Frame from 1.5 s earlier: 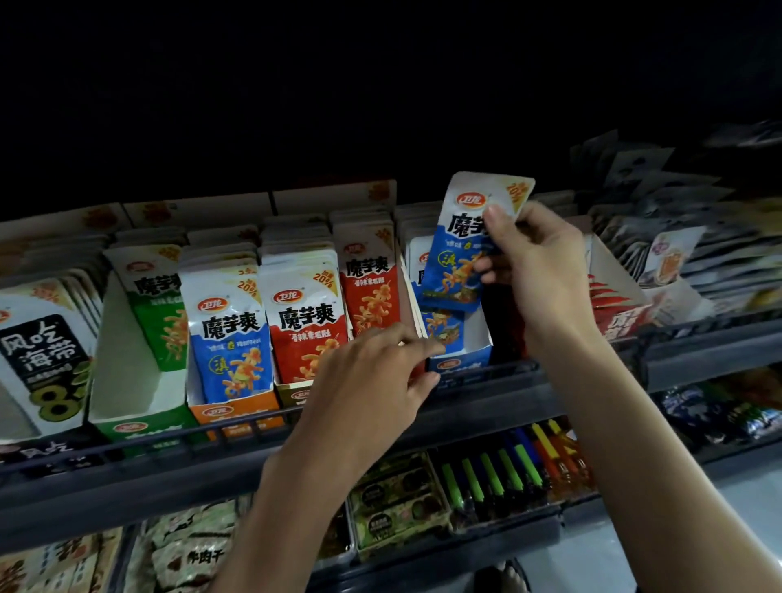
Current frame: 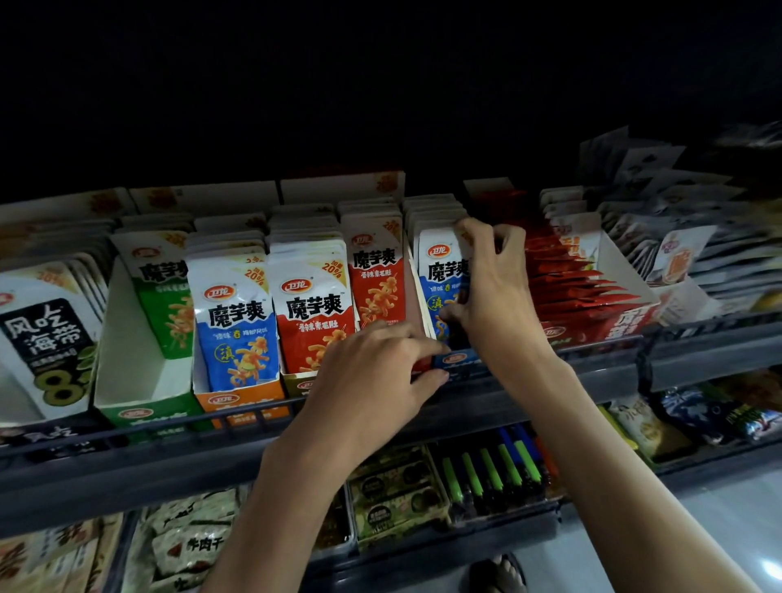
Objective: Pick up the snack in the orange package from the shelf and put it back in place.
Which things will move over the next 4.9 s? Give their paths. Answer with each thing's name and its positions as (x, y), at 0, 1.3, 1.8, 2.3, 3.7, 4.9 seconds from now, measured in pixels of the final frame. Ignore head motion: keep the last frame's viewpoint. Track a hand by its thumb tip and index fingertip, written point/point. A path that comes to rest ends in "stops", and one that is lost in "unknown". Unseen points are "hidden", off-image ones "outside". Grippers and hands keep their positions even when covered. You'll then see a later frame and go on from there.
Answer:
blue and white konjac snack packet: (445, 285) (410, 296) stops
blue and white konjac snack packet: (236, 324) (236, 324) (230, 330) (233, 258) (349, 310) (457, 296)
left hand: (453, 362)/(451, 335) (182, 332)/(166, 325) (191, 332)/(175, 319) (197, 313)/(197, 324) (338, 362)/(320, 376) (455, 355)/(452, 336)
right hand: (450, 313)/(460, 227) (225, 308)/(216, 261) (214, 296)/(210, 265) (223, 183)/(229, 200) (361, 223)/(355, 252) (463, 271)/(466, 253)

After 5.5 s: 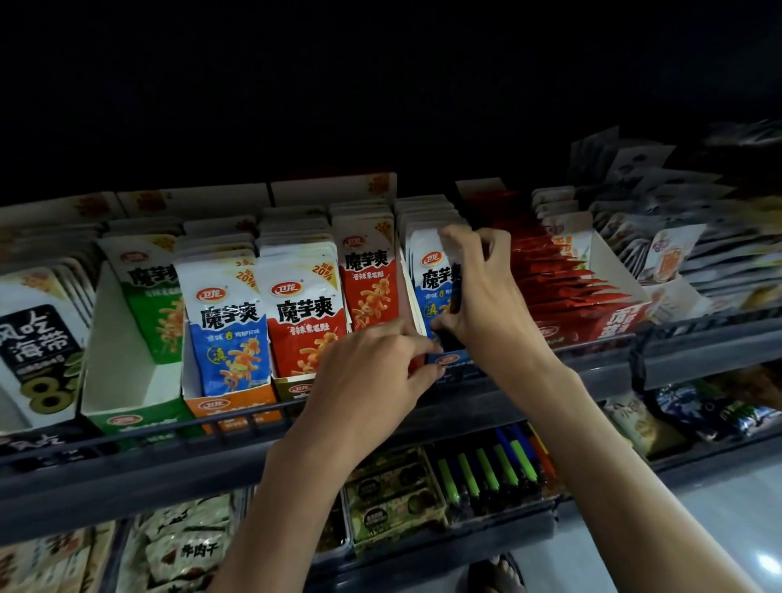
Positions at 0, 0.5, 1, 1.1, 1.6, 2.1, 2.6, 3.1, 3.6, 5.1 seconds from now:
blue and white konjac snack packet: (230, 326) (230, 326) (230, 326) (230, 326) (230, 326) (230, 326) (177, 322) (209, 284) (237, 317) (479, 239)
left hand: (449, 357)/(444, 338) (450, 358)/(444, 337) (415, 340)/(418, 324) (369, 322)/(378, 315) (166, 324)/(158, 328) (168, 338)/(143, 338) (184, 334)/(163, 313) (181, 328)/(182, 360) (205, 306)/(236, 347) (435, 355)/(443, 322)
right hand: (440, 319)/(443, 234) (437, 312)/(444, 228) (444, 269)/(452, 224) (429, 255)/(421, 242) (212, 314)/(207, 269) (207, 311)/(201, 272) (181, 254)/(183, 254) (236, 185)/(243, 194) (266, 213)/(244, 246) (526, 190)/(510, 203)

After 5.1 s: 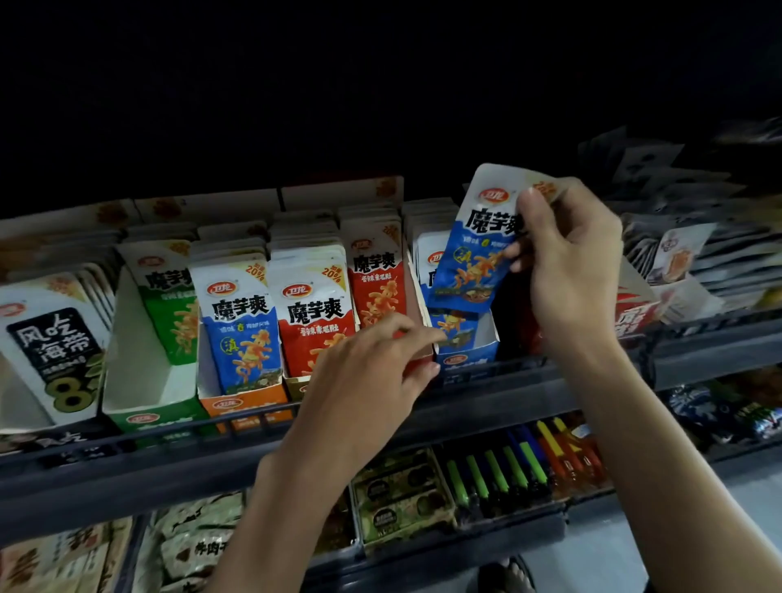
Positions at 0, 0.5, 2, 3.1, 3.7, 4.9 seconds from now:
blue and white konjac snack packet: (485, 241) (453, 295) (446, 292) (434, 286) stops
blue and white konjac snack packet: (240, 324) (240, 324) (240, 324) (240, 324) (230, 338) (245, 274)
left hand: (443, 355)/(450, 323) (446, 357)/(451, 325) (449, 365)/(450, 332) (157, 321)/(165, 321) (192, 324)/(179, 318) (197, 283)/(198, 340)
right hand: (531, 192)/(516, 204) (458, 289)/(475, 250) (445, 307)/(463, 220) (205, 295)/(202, 251) (202, 285)/(203, 281) (282, 220)/(279, 251)

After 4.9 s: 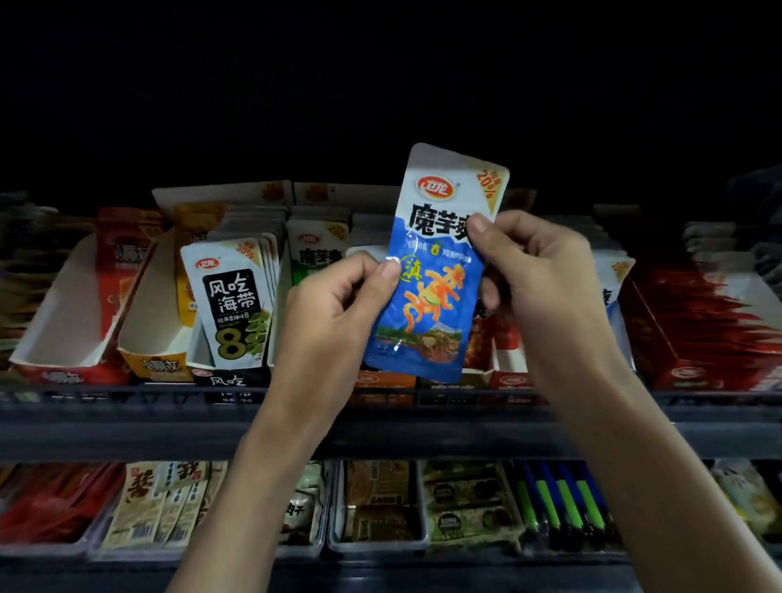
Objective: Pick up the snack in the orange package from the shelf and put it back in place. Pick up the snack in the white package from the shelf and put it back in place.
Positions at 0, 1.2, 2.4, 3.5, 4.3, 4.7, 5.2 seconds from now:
blue and white konjac snack packet: (435, 264) (650, 274) (592, 314) (610, 304) stops
blue and white konjac snack packet: (379, 310) (379, 310) (379, 310) (379, 310) (379, 310) (377, 316) (417, 253)
left hand: (401, 266)/(393, 318) (589, 369)/(590, 356) (592, 370)/(586, 365) (420, 271)/(441, 279) (304, 276)/(318, 288) (346, 298)/(340, 283) (373, 277)/(385, 298)
right hand: (479, 219)/(470, 248) (686, 251)/(676, 251) (596, 319)/(644, 275) (513, 269)/(507, 263) (366, 283)/(357, 258) (373, 268)/(372, 267) (454, 188)/(449, 199)

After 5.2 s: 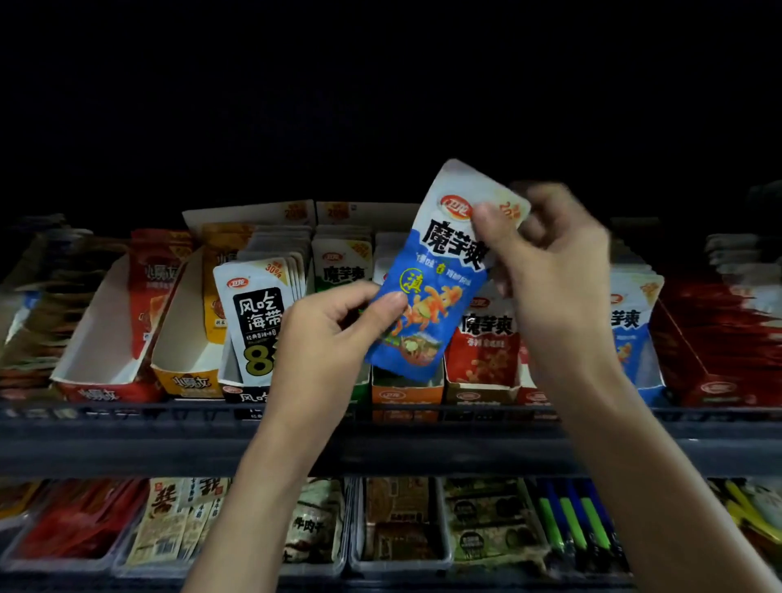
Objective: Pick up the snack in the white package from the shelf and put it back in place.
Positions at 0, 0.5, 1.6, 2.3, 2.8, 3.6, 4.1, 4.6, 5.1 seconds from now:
blue and white konjac snack packet: (442, 271) (490, 317) (542, 377) (702, 273) (664, 302) (620, 333) stops
left hand: (405, 297)/(415, 317) (476, 305)/(468, 356) (541, 287)/(534, 339) (618, 369)/(617, 354) (635, 394)/(627, 343) (640, 398)/(619, 336) (582, 342)/(587, 325) (348, 317)/(366, 311) (348, 321)/(359, 317)
right hand: (482, 210)/(478, 221) (536, 234)/(524, 268) (561, 267)/(538, 300) (781, 227)/(747, 248) (703, 258)/(697, 273) (623, 325)/(673, 273) (599, 280)/(598, 279) (397, 291)/(394, 248) (390, 293)/(389, 246)

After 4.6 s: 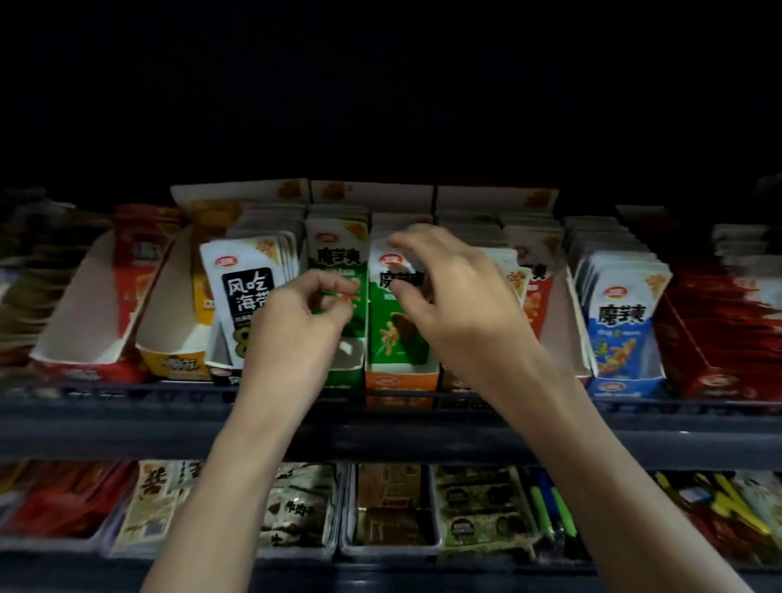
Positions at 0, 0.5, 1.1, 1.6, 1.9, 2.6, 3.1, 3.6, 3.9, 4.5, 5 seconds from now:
green and white konjac snack packet: (397, 306) (397, 306) (399, 316) (412, 261) (413, 297) (388, 298) (351, 242) (322, 279) (326, 292) (325, 283) (317, 280)
left hand: (341, 299)/(360, 293) (341, 304)/(353, 300) (357, 303)/(363, 303) (387, 287)/(392, 280) (379, 277)/(385, 313) (360, 270)/(372, 295) (283, 261)/(293, 267) (288, 330)/(280, 312) (277, 331)/(279, 308) (276, 329)/(282, 306) (279, 326)/(289, 310)
right hand: (392, 273)/(391, 228) (386, 275)/(386, 226) (389, 267)/(400, 269) (433, 181)/(429, 188) (458, 187)/(451, 196) (421, 228)/(404, 248) (381, 203)/(378, 212) (326, 236)/(333, 236) (344, 258)/(342, 239) (349, 291)/(336, 255) (347, 279)/(337, 240)

